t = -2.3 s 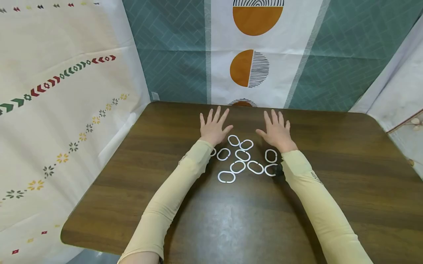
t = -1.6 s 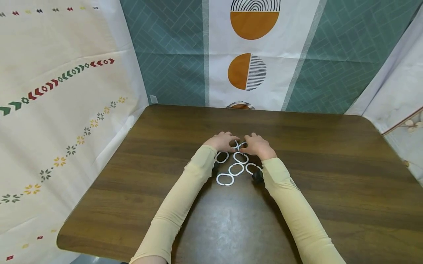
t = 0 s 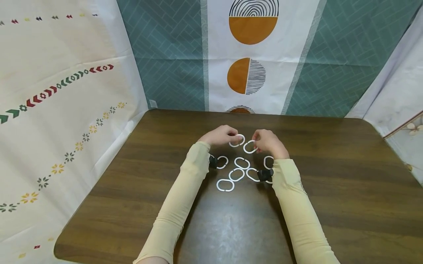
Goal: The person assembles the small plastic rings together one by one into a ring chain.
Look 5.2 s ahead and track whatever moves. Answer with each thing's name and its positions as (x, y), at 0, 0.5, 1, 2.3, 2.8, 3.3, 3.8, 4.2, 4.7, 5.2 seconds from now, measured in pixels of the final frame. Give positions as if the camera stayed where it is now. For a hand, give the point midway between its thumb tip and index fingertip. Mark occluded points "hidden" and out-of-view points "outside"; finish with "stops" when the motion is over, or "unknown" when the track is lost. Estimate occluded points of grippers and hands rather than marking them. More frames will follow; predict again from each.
white plastic ring: (237, 140) (240, 132) (242, 129) (243, 142) (243, 142) (241, 146) (242, 141) stops
white plastic ring: (251, 147) (246, 144) (246, 142) (250, 136) (250, 133) (245, 137) (245, 134) stops
left hand: (237, 141) (241, 134) (241, 129) (243, 134) (240, 134) (239, 137) stops
right hand: (253, 142) (249, 141) (248, 138) (252, 133) (254, 132) (250, 138) (247, 148) (237, 160) (240, 165) (243, 161)

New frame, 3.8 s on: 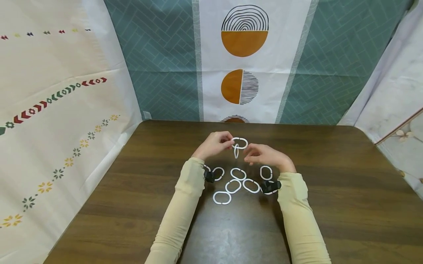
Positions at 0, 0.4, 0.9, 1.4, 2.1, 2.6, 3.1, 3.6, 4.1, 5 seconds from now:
white plastic ring: (240, 143) (239, 142) (239, 143) (238, 144) (238, 144) (238, 144) (238, 145) (238, 145) (239, 146) (238, 151)
white plastic ring: (238, 174) (238, 174) (239, 173) (246, 175) (249, 151) (248, 138) (241, 138) (241, 138) (240, 139) (241, 145)
right hand: (243, 157) (233, 169) (236, 174) (239, 171) (253, 154) (250, 143) (244, 144) stops

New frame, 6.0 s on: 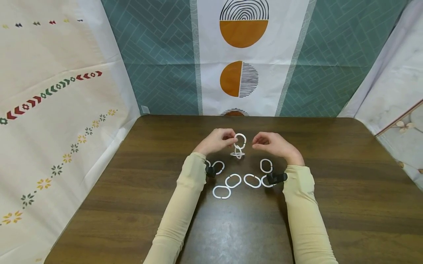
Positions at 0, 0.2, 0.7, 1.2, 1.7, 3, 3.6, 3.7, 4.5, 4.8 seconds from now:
white plastic ring: (266, 166) (266, 166) (266, 166) (261, 163) (263, 152) (254, 132) (252, 133) (250, 133) (250, 127) (244, 131)
right hand: (252, 145) (260, 153) (261, 161) (261, 158) (260, 147) (257, 133) (255, 133) (253, 133) (253, 131) (247, 135)

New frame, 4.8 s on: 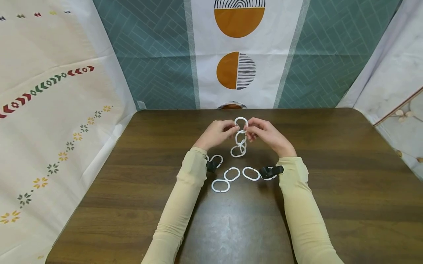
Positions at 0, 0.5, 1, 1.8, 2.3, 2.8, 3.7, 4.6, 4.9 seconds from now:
white plastic ring: (238, 151) (229, 154) (225, 153) (229, 154) (229, 153) (231, 152) stops
white plastic ring: (243, 147) (234, 146) (229, 141) (228, 145) (228, 144) (231, 145) (231, 147) (237, 151) (238, 151)
white plastic ring: (241, 138) (233, 137) (229, 135) (226, 136) (227, 138) (233, 139) (235, 142) (236, 147) (235, 148)
white plastic ring: (241, 125) (237, 125) (233, 124) (227, 129) (230, 130) (234, 132) (236, 134) (236, 141) (236, 139)
white plastic ring: (232, 174) (232, 174) (232, 174) (237, 173) (237, 157) (244, 145) (241, 136) (241, 132) (240, 130)
left hand: (236, 130) (232, 128) (228, 127) (228, 126) (228, 126) (229, 128) (233, 131) stops
right hand: (245, 129) (237, 134) (229, 163) (235, 166) (235, 149) (243, 137) (241, 129) (244, 127) (244, 127)

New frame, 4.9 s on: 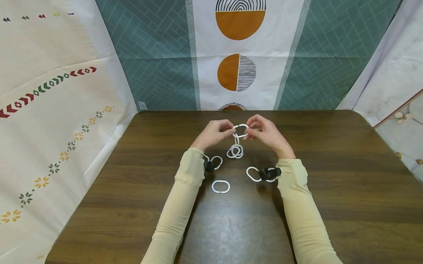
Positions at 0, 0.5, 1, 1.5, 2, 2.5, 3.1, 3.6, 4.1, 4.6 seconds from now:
white plastic ring: (237, 140) (235, 139) (226, 136) (226, 137) (228, 139) (229, 139) hidden hidden hidden hidden
white plastic ring: (241, 131) (238, 130) (229, 126) (229, 127) (230, 129) (231, 130) (234, 133) stops
white plastic ring: (216, 162) (216, 162) (216, 162) (216, 162) (224, 167) (230, 154) (237, 133) (240, 123) (237, 124) (234, 128)
left hand: (234, 131) (231, 129) (223, 126) (223, 128) (224, 129) (225, 130) (227, 132) (229, 134) stops
right hand: (244, 128) (241, 143) (227, 162) (218, 170) (225, 172) (229, 152) (243, 135) (245, 127) (242, 128) (239, 130)

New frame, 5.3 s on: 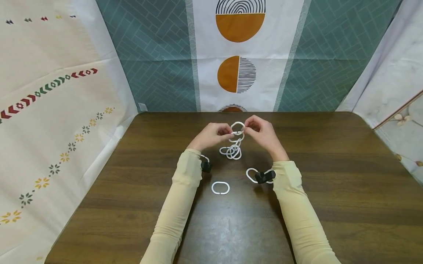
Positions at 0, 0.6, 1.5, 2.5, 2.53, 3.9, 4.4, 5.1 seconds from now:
white plastic ring: (237, 137) (243, 145) (239, 140) (230, 130) (230, 130) (230, 133) (231, 133) (253, 128)
white plastic ring: (238, 128) (243, 136) (237, 133) (228, 120) (228, 120) (229, 123) (231, 122) (250, 120)
white plastic ring: (221, 188) (221, 188) (221, 188) (221, 188) (221, 188) (227, 188) (237, 144) (261, 113)
left hand: (231, 136) (233, 140) (229, 135) (221, 122) (221, 123) (222, 125) (224, 124) (244, 123)
right hand: (242, 127) (239, 130) (240, 129) (229, 163) (227, 165) (224, 179) (242, 140) (264, 121)

